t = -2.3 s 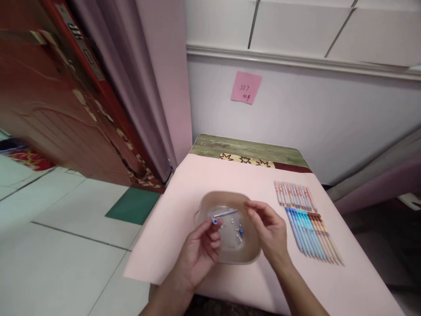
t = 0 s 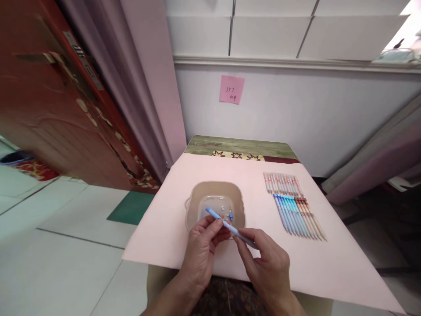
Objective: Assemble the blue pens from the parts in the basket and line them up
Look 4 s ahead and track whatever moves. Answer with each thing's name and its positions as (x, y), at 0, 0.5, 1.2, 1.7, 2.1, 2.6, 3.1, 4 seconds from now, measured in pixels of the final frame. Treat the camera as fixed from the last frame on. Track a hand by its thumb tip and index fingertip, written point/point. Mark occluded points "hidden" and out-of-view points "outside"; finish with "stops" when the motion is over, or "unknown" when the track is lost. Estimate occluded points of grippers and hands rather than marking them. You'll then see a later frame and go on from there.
blue pen barrel: (214, 214) (221, 220) (213, 219) (214, 220) (217, 220) (219, 222) (224, 221) (261, 210)
pale blue pen front section with refill: (241, 236) (242, 238) (237, 237) (237, 240) (238, 243) (233, 245) (232, 242) (264, 239)
left hand: (224, 220)/(223, 219) (229, 227)/(230, 223) (221, 221)/(221, 218) (220, 223)/(223, 223) (221, 223)/(224, 222) (225, 229)/(228, 229) (231, 230)/(230, 233) (233, 217)/(234, 219)
right hand: (240, 238)/(239, 236) (245, 239)/(240, 239) (242, 241)/(237, 248) (239, 245)/(238, 249) (234, 245)/(233, 246) (234, 247)/(229, 259) (236, 252)/(233, 247) (265, 234)/(263, 226)

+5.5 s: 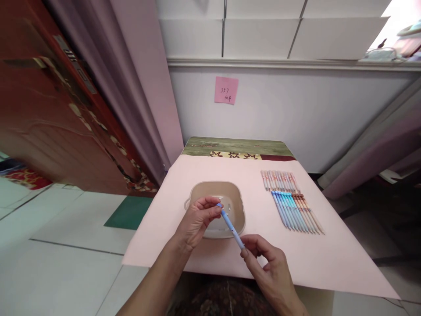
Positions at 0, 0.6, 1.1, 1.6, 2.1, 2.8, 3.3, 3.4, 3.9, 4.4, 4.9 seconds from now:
blue pen barrel: (228, 221) (232, 223) (270, 197) (271, 198) (271, 198) (273, 200) (272, 200) (273, 200) (276, 204) stops
pale blue pen front section with refill: (240, 243) (240, 241) (275, 211) (274, 209) (274, 209) (277, 214) (276, 211) (276, 211) (282, 218) stops
small blue pen end cap: (219, 205) (227, 210) (268, 187) (269, 190) stops
beige plastic basket: (216, 209) (216, 209) (216, 209) (216, 209) (216, 209) (216, 209) (216, 209) (216, 209) (216, 209) (216, 209) (210, 198)
left hand: (222, 209)/(218, 202) (236, 218)/(229, 203) (170, 212)/(162, 209) (174, 215)/(168, 210) (174, 216)/(170, 211) (175, 215)/(170, 212) (172, 217)/(169, 215) (172, 217)/(169, 215) (172, 218)/(169, 216) (170, 217)/(168, 215) (182, 197)/(190, 199)
right hand: (243, 251)/(239, 244) (241, 245)/(240, 246) (276, 212)/(275, 213) (277, 210)/(276, 211) (277, 209)/(277, 212) (284, 217)/(283, 219) (281, 213)/(284, 218) (282, 213)/(284, 217) (291, 214)/(293, 220) (254, 219)/(251, 226) (236, 207)/(230, 203)

